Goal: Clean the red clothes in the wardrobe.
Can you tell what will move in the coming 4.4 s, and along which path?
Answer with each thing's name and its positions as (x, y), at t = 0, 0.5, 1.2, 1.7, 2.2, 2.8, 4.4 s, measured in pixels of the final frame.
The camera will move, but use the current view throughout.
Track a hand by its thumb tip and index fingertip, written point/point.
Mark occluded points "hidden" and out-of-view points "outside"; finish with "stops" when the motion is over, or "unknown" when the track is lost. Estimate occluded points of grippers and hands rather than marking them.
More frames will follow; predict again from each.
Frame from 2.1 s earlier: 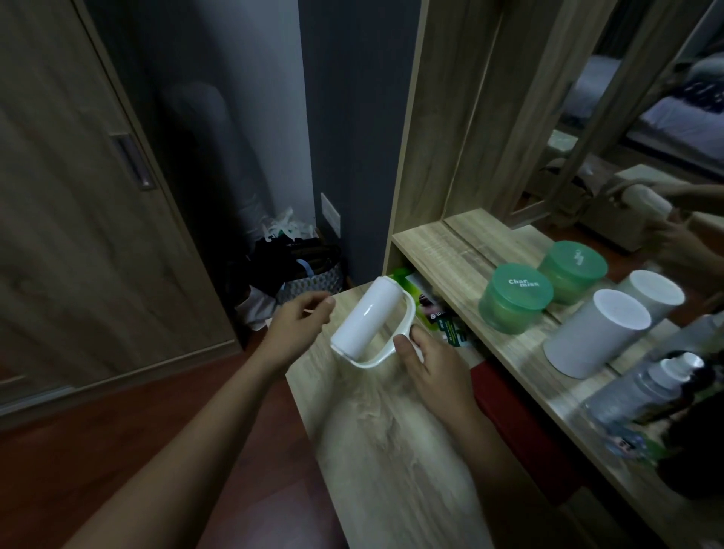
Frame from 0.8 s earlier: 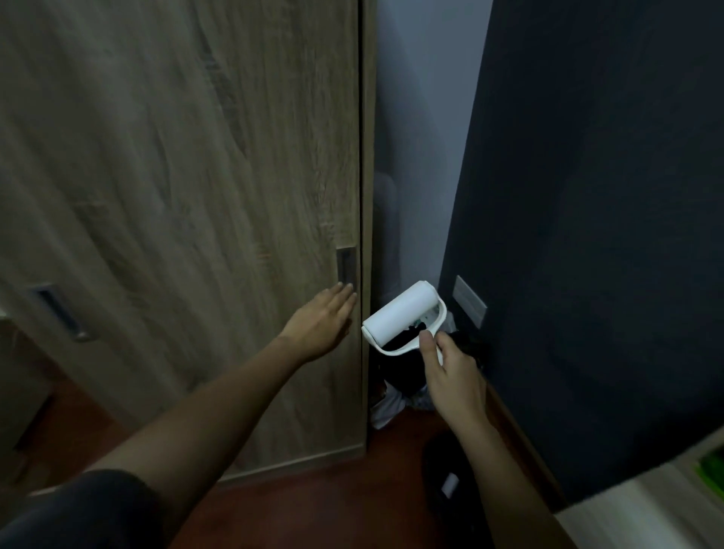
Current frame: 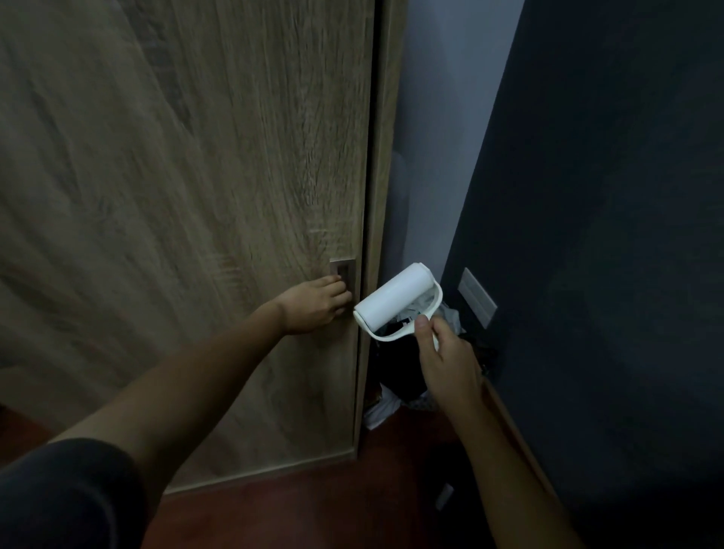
white lint roller: (398, 303) (331, 268) (101, 234) (26, 237) (35, 218) (102, 147) (25, 230)
wooden sliding wardrobe door: (204, 238) (52, 229) outside outside outside outside outside
red polo shirt: hidden hidden (92, 149) (92, 149) (92, 149) (95, 167) outside
left hand: (330, 313)/(320, 313) (255, 320)/(247, 316) (60, 347)/(57, 349) outside outside outside outside
right hand: (418, 316)/(418, 345) (352, 282)/(361, 314) (125, 250)/(140, 286) (50, 251)/(73, 288) (59, 231)/(84, 268) (123, 163)/(140, 204) (41, 222)/(38, 237)

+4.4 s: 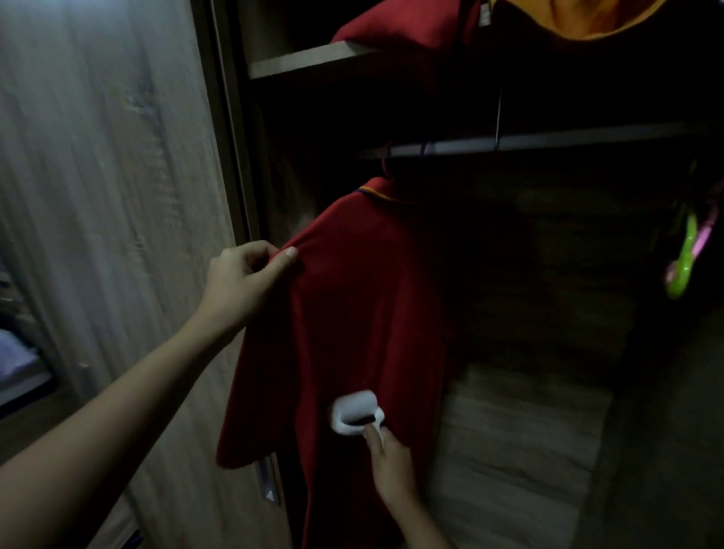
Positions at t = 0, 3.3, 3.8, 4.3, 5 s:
white lint roller: (358, 412) hidden (369, 308) (382, 338) (373, 366)
left hand: (293, 247)/(294, 267) (273, 263)/(280, 273) (279, 262)/(283, 274) (281, 267)/(289, 282) (291, 270)/(289, 287)

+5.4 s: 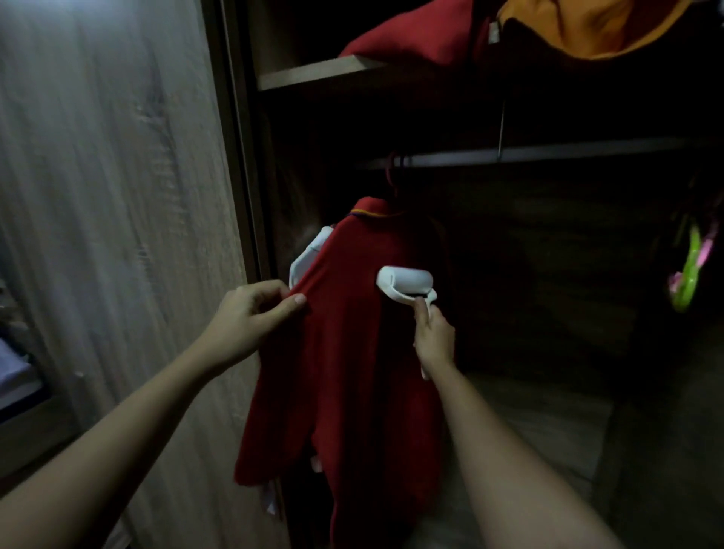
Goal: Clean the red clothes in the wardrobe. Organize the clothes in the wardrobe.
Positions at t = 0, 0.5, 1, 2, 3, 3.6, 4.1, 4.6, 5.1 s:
white lint roller: (407, 284) (466, 314) (519, 319) outside hidden hidden hidden hidden hidden
red polo shirt: (362, 368) (399, 364) (422, 375) (397, 295) stops
left hand: (307, 298)/(302, 313) (383, 253)/(368, 258) (427, 241)/(417, 253) outside/(659, 539) unknown
right hand: (419, 302)/(414, 328) (480, 331)/(476, 360) (538, 339)/(534, 369) outside unknown

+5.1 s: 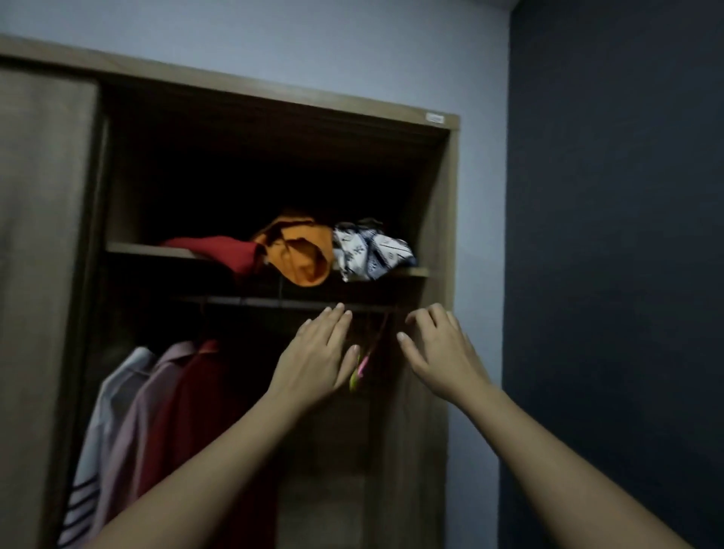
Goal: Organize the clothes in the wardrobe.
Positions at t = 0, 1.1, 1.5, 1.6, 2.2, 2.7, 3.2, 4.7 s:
orange T-shirt: (297, 249) (289, 243) (295, 218) (303, 198) (322, 135) (342, 98) (375, 131) (287, 431)
left hand: (353, 349)/(341, 324) (247, 278)/(244, 239) (249, 281)/(257, 248) (249, 280)/(257, 248) (247, 281)/(256, 246) (358, 218)/(311, 164) (318, 171)/(330, 145) (286, 278)/(266, 260)
right hand: (400, 332)/(408, 321) (311, 245)/(302, 219) (314, 209)/(322, 200) (322, 192)/(331, 185) (324, 105)/(354, 53) (347, 22)/outside (472, 11)/outside (288, 402)/(312, 336)

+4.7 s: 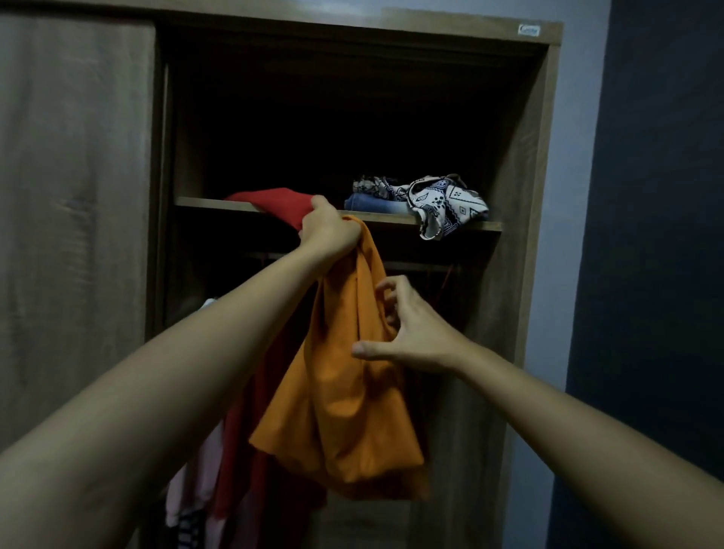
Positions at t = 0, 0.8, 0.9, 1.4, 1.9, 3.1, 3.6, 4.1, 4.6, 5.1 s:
orange T-shirt: (345, 379) (382, 378) (392, 375) (344, 378) (340, 380) (315, 433) (353, 485) outside outside outside
left hand: (342, 226)/(321, 208) (316, 254)/(329, 242) (356, 312)/(347, 249) (371, 246)/(360, 248) (341, 213)/(345, 238) (278, 379)/(289, 371) (249, 330)/(268, 333) (333, 339)/(337, 344) (424, 364)/(428, 358) (445, 352)/(442, 363)
right hand: (347, 350)/(370, 286) (398, 252)/(392, 252) (398, 245)/(396, 248) (401, 242)/(394, 286) (397, 267)/(392, 295) (356, 265)/(348, 276) (414, 319)/(420, 319) (432, 344)/(414, 346) (438, 360)/(428, 343) (458, 381)/(445, 359)

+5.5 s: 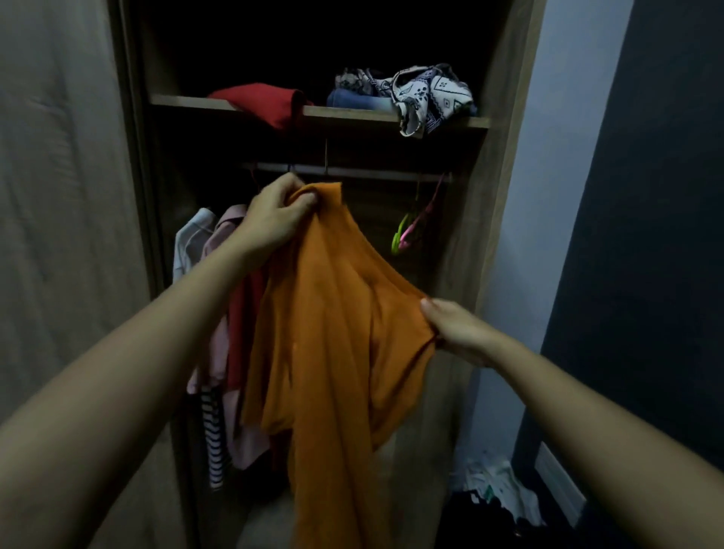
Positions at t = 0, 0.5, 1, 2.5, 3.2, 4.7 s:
orange T-shirt: (334, 351) (352, 375) (395, 343) (371, 372) (320, 337) (264, 344)
green plastic hanger: (399, 233) (399, 233) (399, 233) (296, 251) (260, 268) (254, 225)
left hand: (315, 194)/(312, 202) (262, 232)/(268, 241) (393, 202)/(389, 210) (281, 271)/(282, 263) (240, 282)/(250, 273) (208, 243)/(210, 228)
right hand: (416, 301)/(404, 314) (422, 249)/(395, 243) (401, 273)/(375, 256) (387, 292)/(375, 265) (304, 260)/(291, 249) (360, 255)/(374, 244)

